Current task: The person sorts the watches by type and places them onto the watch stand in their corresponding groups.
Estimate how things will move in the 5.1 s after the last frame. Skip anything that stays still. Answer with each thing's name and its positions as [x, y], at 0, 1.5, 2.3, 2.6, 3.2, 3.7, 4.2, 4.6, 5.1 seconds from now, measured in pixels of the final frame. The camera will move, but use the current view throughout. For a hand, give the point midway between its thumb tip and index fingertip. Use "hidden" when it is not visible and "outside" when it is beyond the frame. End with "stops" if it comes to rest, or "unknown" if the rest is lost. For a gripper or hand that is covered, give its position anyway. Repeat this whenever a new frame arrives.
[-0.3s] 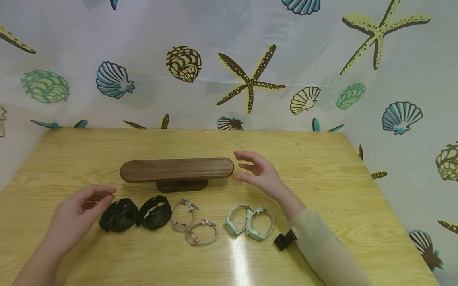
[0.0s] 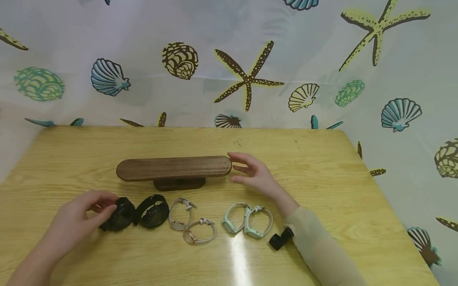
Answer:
black digital watch: [119, 215] [111, 198] [113, 169] [119, 169] [128, 170] [149, 169] [164, 168] stops
left hand: [118, 197] [110, 188] [105, 162] [111, 161] [121, 162] [139, 160] [153, 160] [149, 159] [145, 181]

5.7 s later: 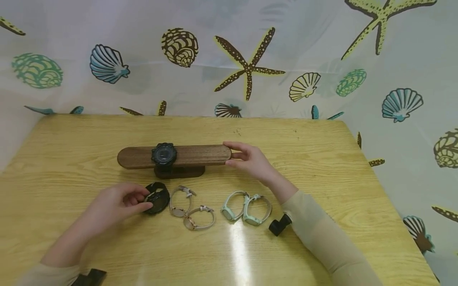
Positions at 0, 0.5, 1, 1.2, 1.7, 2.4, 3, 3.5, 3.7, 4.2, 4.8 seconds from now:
black digital watch: [156, 199] [157, 198] [145, 190] [130, 179] [108, 153] [101, 152] [123, 158] [135, 158] [139, 158] stops
left hand: [148, 193] [153, 193] [137, 180] [121, 170] [100, 147] [93, 145] [114, 151] [125, 151] [129, 150] [118, 146] [122, 150]
right hand: [214, 152] [213, 152] [214, 151] [214, 151] [213, 151] [213, 151] [213, 152] [213, 151] [213, 152] [213, 152] [221, 159]

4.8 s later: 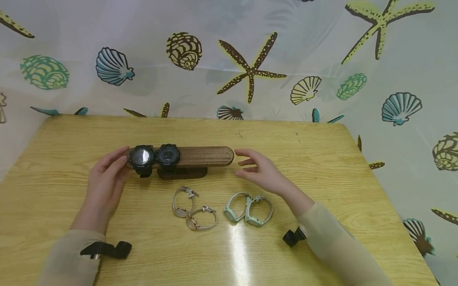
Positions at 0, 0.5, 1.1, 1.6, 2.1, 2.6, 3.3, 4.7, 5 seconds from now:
rose gold watch with pale strap: [202, 218] [202, 218] [202, 218] [202, 218] [192, 222] [193, 222] [212, 188] [235, 151] [233, 151]
right hand: [223, 160] [229, 187] [224, 207] [194, 214] [180, 215] [180, 214] [198, 183] [221, 147] [219, 149]

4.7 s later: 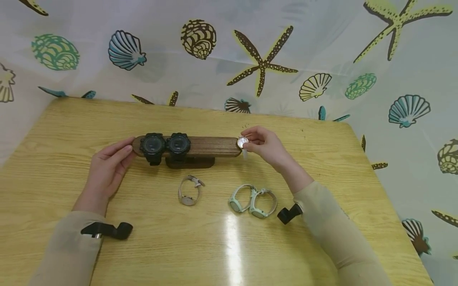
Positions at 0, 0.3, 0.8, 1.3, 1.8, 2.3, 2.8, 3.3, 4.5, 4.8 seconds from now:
rose gold watch with pale strap: [243, 144] [240, 144] [239, 145] [235, 145] [216, 146] [204, 147] stops
right hand: [230, 140] [228, 142] [225, 144] [221, 145] [205, 146] [194, 147] [191, 146] [192, 146] [180, 201] [179, 197]

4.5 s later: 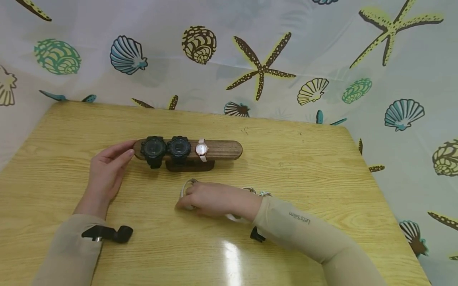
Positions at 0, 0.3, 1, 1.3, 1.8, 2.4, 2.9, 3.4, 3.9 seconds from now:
rose gold watch with pale strap: [188, 191] [189, 195] [226, 156] [244, 140] [243, 141] [238, 147] [234, 148] [218, 147] [212, 147]
right hand: [180, 204] [179, 200] [209, 158] [226, 141] [227, 141] [224, 147] [221, 147] [206, 147] [198, 148]

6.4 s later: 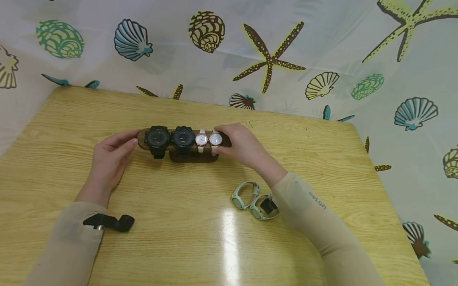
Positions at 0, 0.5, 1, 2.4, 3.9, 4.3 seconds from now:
mint green watch: [263, 208] [263, 208] [263, 208] [263, 199] [245, 140] [235, 140]
right hand: [204, 140] [206, 139] [220, 185] [245, 192] [230, 139] [222, 140]

